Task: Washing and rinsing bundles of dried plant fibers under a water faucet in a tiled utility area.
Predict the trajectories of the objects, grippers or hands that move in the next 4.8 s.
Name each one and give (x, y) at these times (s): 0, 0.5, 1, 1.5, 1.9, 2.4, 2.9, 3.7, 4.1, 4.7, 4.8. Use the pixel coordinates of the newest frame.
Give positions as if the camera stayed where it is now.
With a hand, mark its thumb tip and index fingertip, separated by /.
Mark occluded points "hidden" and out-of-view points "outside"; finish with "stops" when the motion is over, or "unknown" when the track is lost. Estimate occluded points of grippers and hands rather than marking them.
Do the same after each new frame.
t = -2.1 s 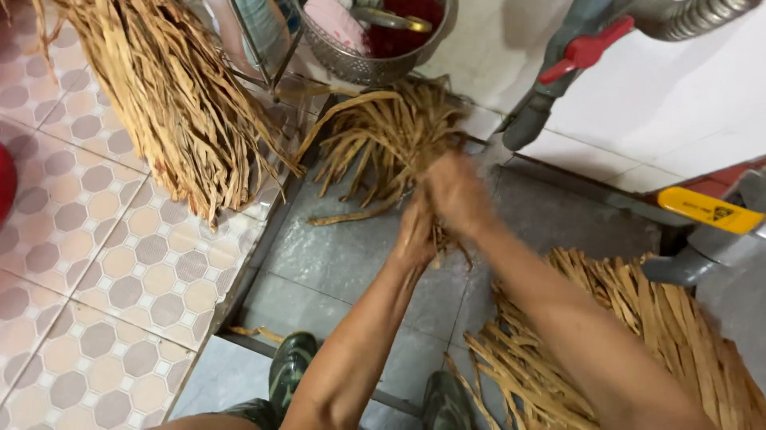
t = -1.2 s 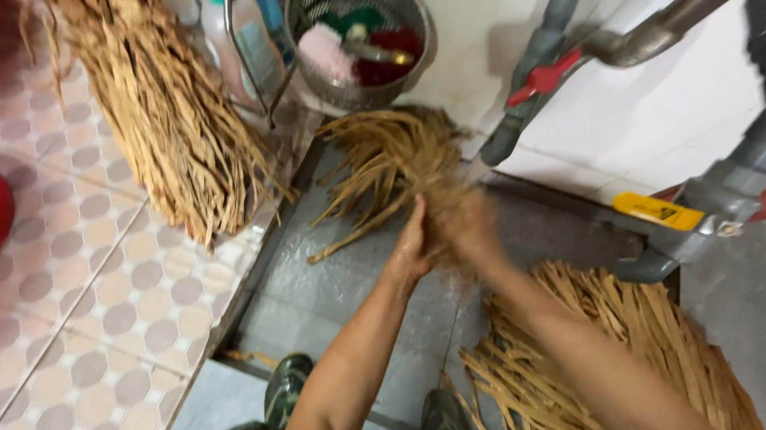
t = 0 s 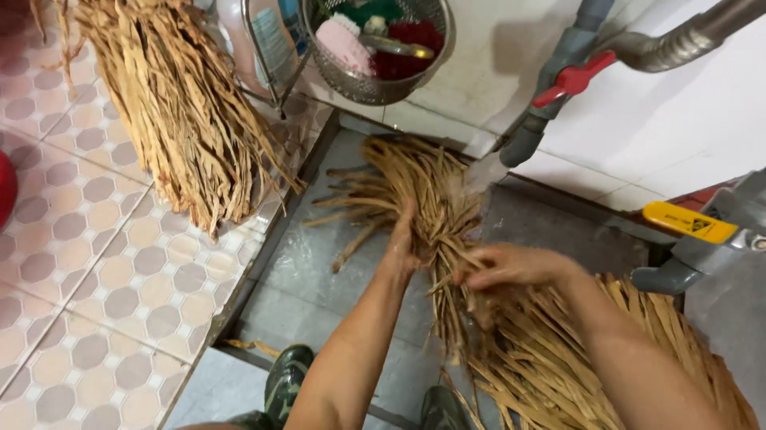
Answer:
tied bundle of dried plant fibers: (431, 215) (429, 233) (450, 238) (461, 230) (452, 232) (405, 222) (424, 256) (403, 245) (430, 229) (448, 210) (447, 209)
left hand: (408, 199)/(435, 201) (419, 219)/(437, 216) (434, 216)/(445, 211) (460, 228)/(469, 224) (434, 212)/(457, 214) (418, 230)/(430, 215) (407, 220)/(432, 219) (413, 233)/(425, 230) (388, 210)/(405, 207) (380, 207)/(397, 201) (410, 217)/(423, 213)
right hand: (468, 270)/(459, 271) (432, 229)/(444, 203) (447, 205)/(456, 180) (483, 203)/(488, 193) (465, 202)/(468, 188) (405, 251)/(418, 237) (441, 261)/(454, 228) (397, 246)/(406, 207) (504, 198)/(486, 199) (484, 188)/(475, 208) (488, 185)/(479, 201)

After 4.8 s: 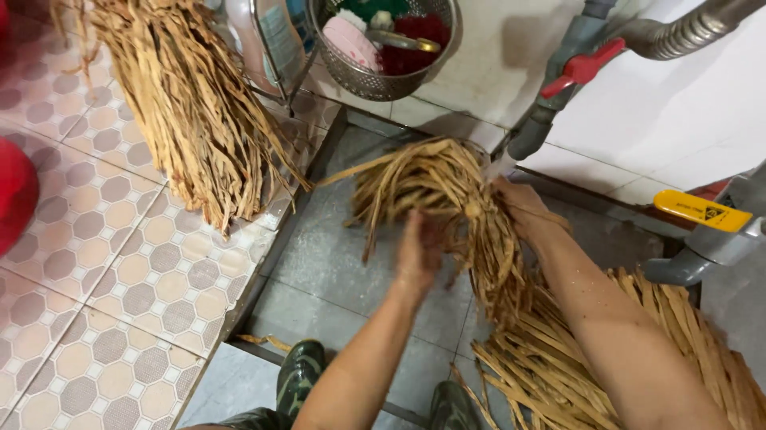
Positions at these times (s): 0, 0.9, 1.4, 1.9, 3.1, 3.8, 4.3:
tied bundle of dried plant fibers: (452, 201) (451, 174) (460, 170) (477, 162) (400, 240) (191, 163) (77, 121)
tied bundle of dried plant fibers: (664, 334) (664, 334) (664, 334) (664, 334) outside (418, 358) (309, 238)
left hand: (415, 209)/(428, 206) (459, 190)/(449, 168) (459, 196)/(508, 166) (500, 161)/(495, 132) (431, 90)/(421, 73) unknown
right hand: (493, 176)/(484, 193) (512, 179)/(513, 165) (526, 185)/(514, 179) (599, 240)/(587, 240) (724, 400)/(748, 349) (548, 277)/(544, 240) (509, 221)/(511, 188)

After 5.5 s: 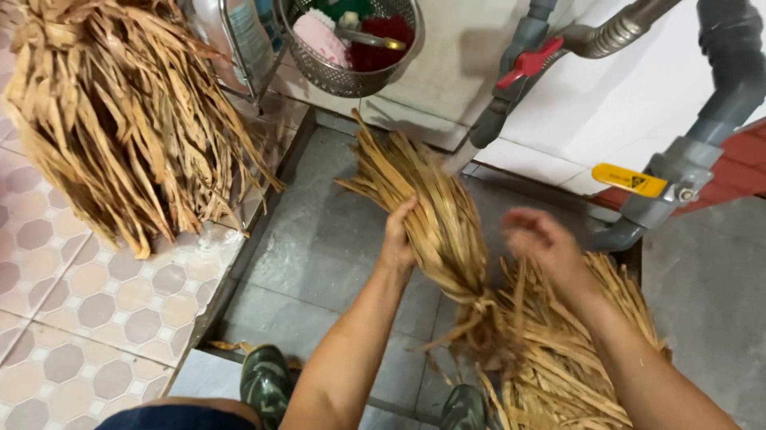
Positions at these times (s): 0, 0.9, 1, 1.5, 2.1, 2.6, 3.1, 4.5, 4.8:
tied bundle of dried plant fibers: (440, 233) (401, 252) (391, 253) (420, 232) (414, 225) (418, 246) (412, 257) (386, 253) (416, 194)
left hand: (415, 197)/(427, 191) (386, 266)/(401, 275) (376, 263)/(395, 274) (392, 213)/(412, 211) (411, 217)/(424, 217) (388, 222)/(396, 208) (361, 250)/(367, 246) (392, 305)/(400, 314) (422, 192)/(445, 198)
right hand: (503, 254)/(497, 219) (420, 258)/(423, 237) (405, 278)/(410, 252) (442, 265)/(441, 220) (392, 221)/(411, 188) (404, 219)/(412, 198) (462, 214)/(469, 204) (430, 298)/(434, 280) (446, 191)/(450, 176)

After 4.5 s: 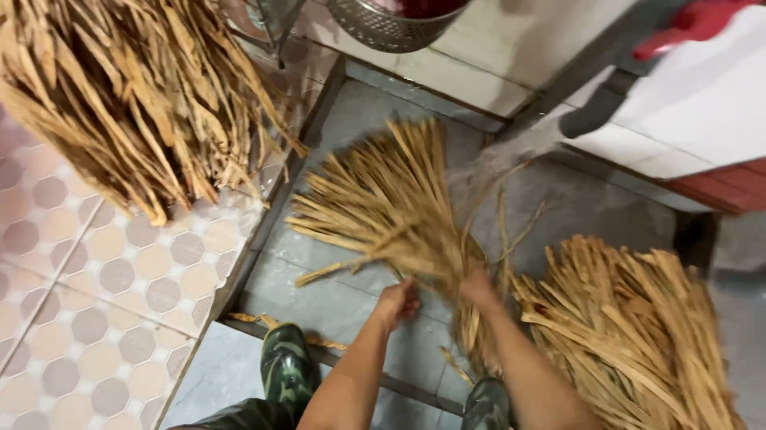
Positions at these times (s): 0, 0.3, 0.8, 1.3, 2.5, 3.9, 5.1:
tied bundle of dried plant fibers: (407, 227) (450, 170) (429, 179) (420, 173) (415, 147) (445, 152) (468, 226)
left hand: (408, 279)/(415, 288) (458, 169)/(480, 176) (446, 190)/(469, 172) (456, 182)/(470, 165) (470, 158)/(486, 155) (525, 174)/(523, 156) (471, 195)/(489, 195)
right hand: (449, 276)/(454, 258) (488, 172)/(491, 154) (452, 197)/(460, 172) (454, 195)/(460, 153) (494, 128)/(507, 130) (541, 134)/(547, 122) (456, 196)/(470, 149)

